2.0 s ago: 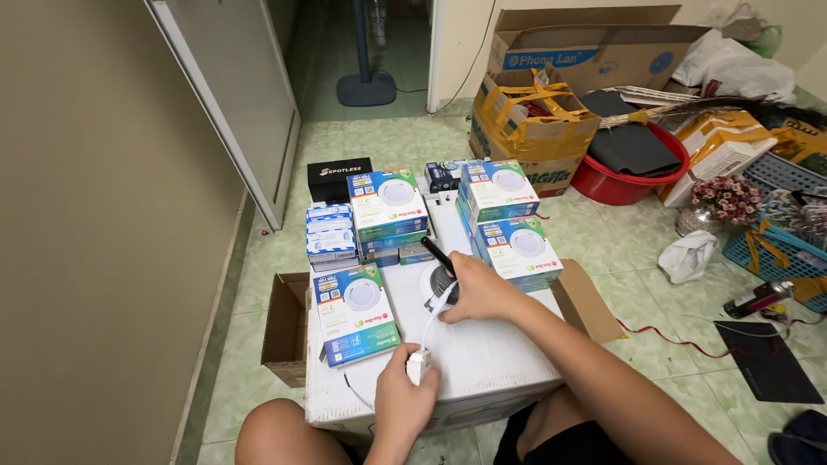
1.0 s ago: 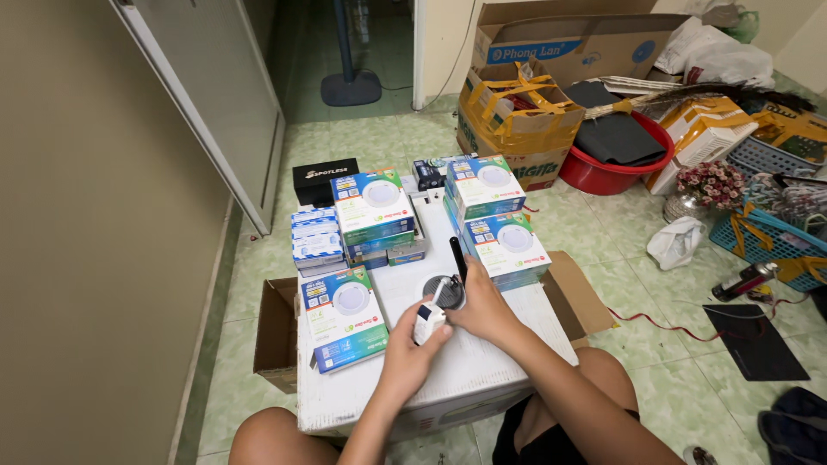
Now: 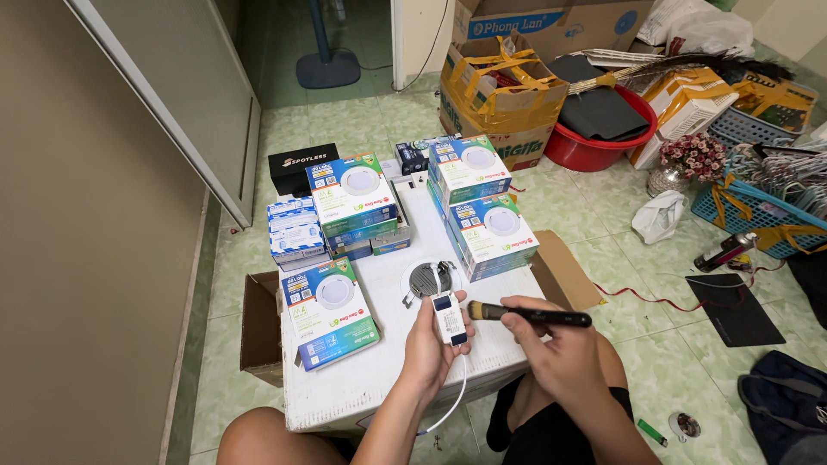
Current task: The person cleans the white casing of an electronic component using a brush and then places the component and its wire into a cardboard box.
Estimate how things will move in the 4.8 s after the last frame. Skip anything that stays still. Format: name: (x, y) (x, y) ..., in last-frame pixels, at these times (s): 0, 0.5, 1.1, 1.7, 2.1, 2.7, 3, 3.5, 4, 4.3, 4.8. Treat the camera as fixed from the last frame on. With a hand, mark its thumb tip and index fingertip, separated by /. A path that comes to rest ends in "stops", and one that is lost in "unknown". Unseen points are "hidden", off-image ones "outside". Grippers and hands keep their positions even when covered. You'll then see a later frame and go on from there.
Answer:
black-handled brush: (530, 315) (505, 315) (487, 344) (501, 350) (496, 380) (495, 354) (495, 360) (499, 358) (504, 348) (516, 314) (500, 337)
left hand: (427, 297)/(465, 293) (436, 300)/(467, 306) (433, 300)/(463, 301) (425, 298)/(459, 292) (426, 294)/(459, 289) (422, 294)/(463, 294) (416, 294)/(461, 300) (415, 294)/(458, 302) (419, 295)/(457, 301) (428, 301)/(460, 315) (429, 306)/(465, 318)
right hand: (508, 318)/(504, 304) (482, 312)/(484, 301) (461, 347)/(454, 326) (481, 348)/(473, 334) (471, 372)/(464, 356) (471, 358)/(460, 343) (473, 371)/(460, 364) (482, 374)/(469, 364) (486, 366)/(468, 354) (493, 322)/(487, 305) (474, 338)/(475, 319)

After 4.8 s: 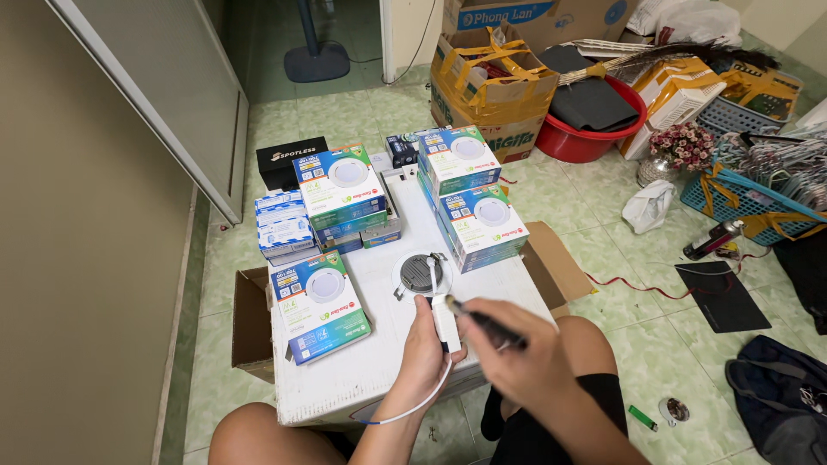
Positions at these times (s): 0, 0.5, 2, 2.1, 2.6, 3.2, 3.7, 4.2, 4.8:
black-handled brush: (488, 324) (488, 341) (491, 356) (489, 359) (491, 351) (516, 317) (473, 328) (482, 333) (509, 329)
left hand: (419, 297)/(456, 308) (415, 297)/(452, 312) (419, 297)/(451, 316) (416, 297)/(448, 322) (412, 297)/(447, 317) (415, 304)/(464, 327) (419, 307)/(459, 303) (413, 304)/(447, 323) (407, 300)/(452, 296)
right hand: (463, 326)/(463, 308) (457, 341)/(455, 328) (463, 365)/(453, 359) (469, 374)/(454, 366) (471, 367)/(458, 360) (491, 319)/(490, 308) (447, 333)/(443, 317) (457, 337)/(451, 322) (484, 327)/(484, 320)

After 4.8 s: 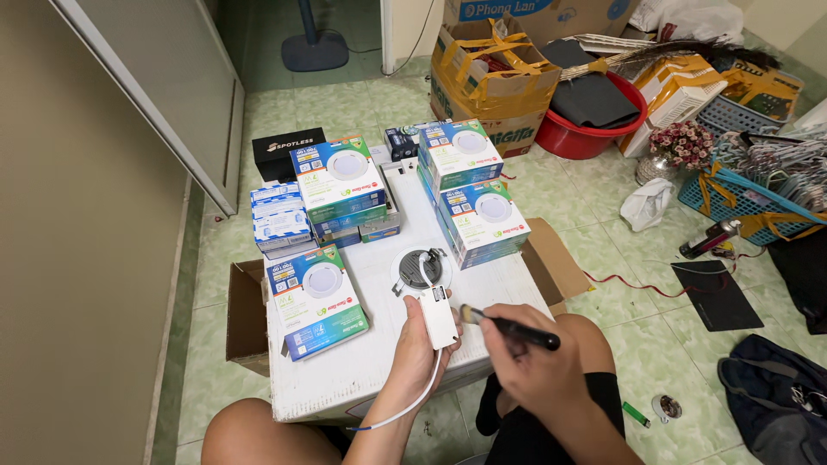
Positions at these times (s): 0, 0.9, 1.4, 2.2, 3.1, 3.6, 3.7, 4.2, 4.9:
black-handled brush: (512, 328) (488, 322) (495, 304) (531, 295) (496, 327) (496, 341) (488, 347) (492, 357) (492, 353)
left hand: (407, 296)/(452, 292) (410, 298)/(450, 305) (410, 300)/(456, 305) (418, 302)/(450, 308) (423, 303)/(448, 300) (420, 304)/(447, 303) (417, 303)/(446, 301) (414, 301)/(447, 308) (411, 300)/(442, 310)
right hand: (486, 325)/(487, 318) (459, 322)/(453, 309) (472, 307)/(463, 293) (509, 300)/(501, 288) (467, 328)/(467, 315) (467, 340)/(466, 325) (462, 348)/(459, 334) (463, 359)/(457, 350) (472, 365)/(460, 357)

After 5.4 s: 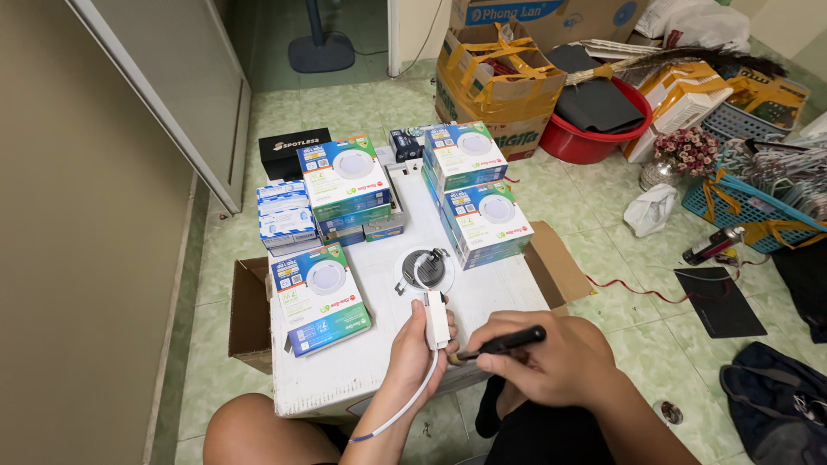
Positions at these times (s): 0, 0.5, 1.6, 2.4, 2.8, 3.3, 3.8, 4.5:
black-handled brush: (501, 344) (503, 341) (485, 320) (512, 282) (478, 287) (488, 272) (501, 279) (477, 288)
left hand: (416, 299)/(447, 299) (424, 297)/(447, 300) (417, 304)/(451, 304) (415, 309)/(451, 300) (414, 312)/(441, 314) (414, 310)/(451, 305) (410, 307)/(450, 300) (412, 305)/(443, 316)
right hand: (478, 360)/(468, 352) (481, 357)/(471, 348) (456, 321)/(455, 309) (490, 287)/(489, 287) (458, 293)/(454, 289) (468, 280)/(464, 274) (480, 289)/(476, 291) (454, 298)/(447, 294)

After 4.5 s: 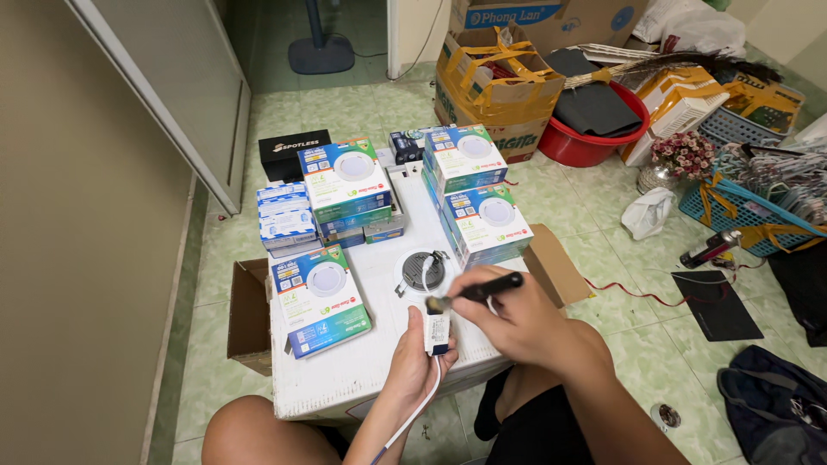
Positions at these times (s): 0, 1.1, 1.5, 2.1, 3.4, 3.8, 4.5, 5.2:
black-handled brush: (479, 291) (550, 324) (515, 355) (527, 327) (536, 340) (527, 342) (481, 299) (481, 297)
LED downlight with white driver casing and wire: (437, 327) (435, 294) (437, 296) (436, 298) (429, 311) (425, 314) (396, 322) (408, 338)
left hand: (412, 307)/(443, 318) (430, 278)/(462, 284) (429, 279)/(475, 287) (431, 283)/(470, 283) (418, 305)/(452, 310) (416, 311)/(448, 313) (401, 324)/(408, 326) (420, 345)/(413, 338)
right hand: (456, 300)/(449, 297) (516, 326)/(511, 310) (479, 362)/(469, 346) (493, 318)/(489, 302) (497, 351)/(483, 342) (490, 346)/(477, 330) (486, 311)/(501, 314) (486, 312)/(486, 287)

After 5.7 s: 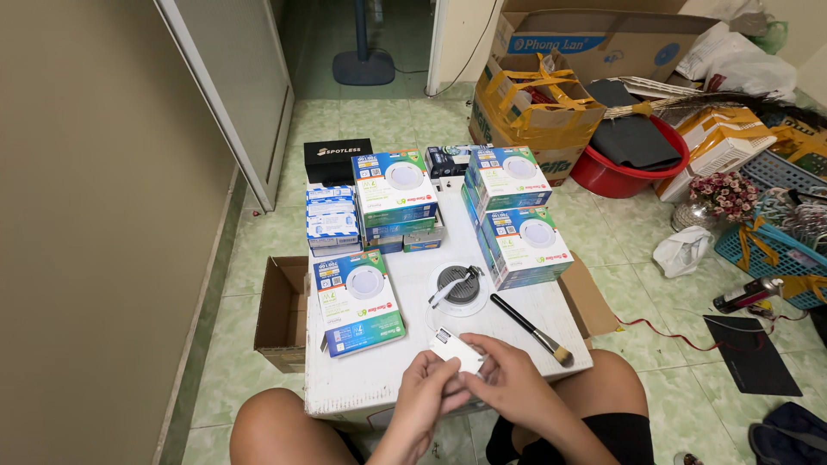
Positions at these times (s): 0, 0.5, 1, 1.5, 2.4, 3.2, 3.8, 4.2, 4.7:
LED downlight with white driver casing and wire: (455, 351) (459, 314) (449, 293) (446, 288) (456, 301) (443, 294) (432, 283) (409, 283) (369, 305)
left hand: (457, 359)/(443, 373) (364, 369)/(359, 339) (347, 348)/(348, 324) (319, 317)/(324, 307) (342, 334)/(343, 317) (340, 334)/(342, 319) (333, 337)/(333, 308) (355, 341)/(334, 296) (384, 338)/(331, 293)
right hand: (468, 379)/(460, 339) (470, 328)/(463, 300) (470, 317)/(461, 277) (449, 318)/(459, 278) (452, 336)/(476, 296) (462, 315)/(436, 262) (436, 301)/(418, 253) (425, 300)/(393, 252) (390, 312)/(399, 279)

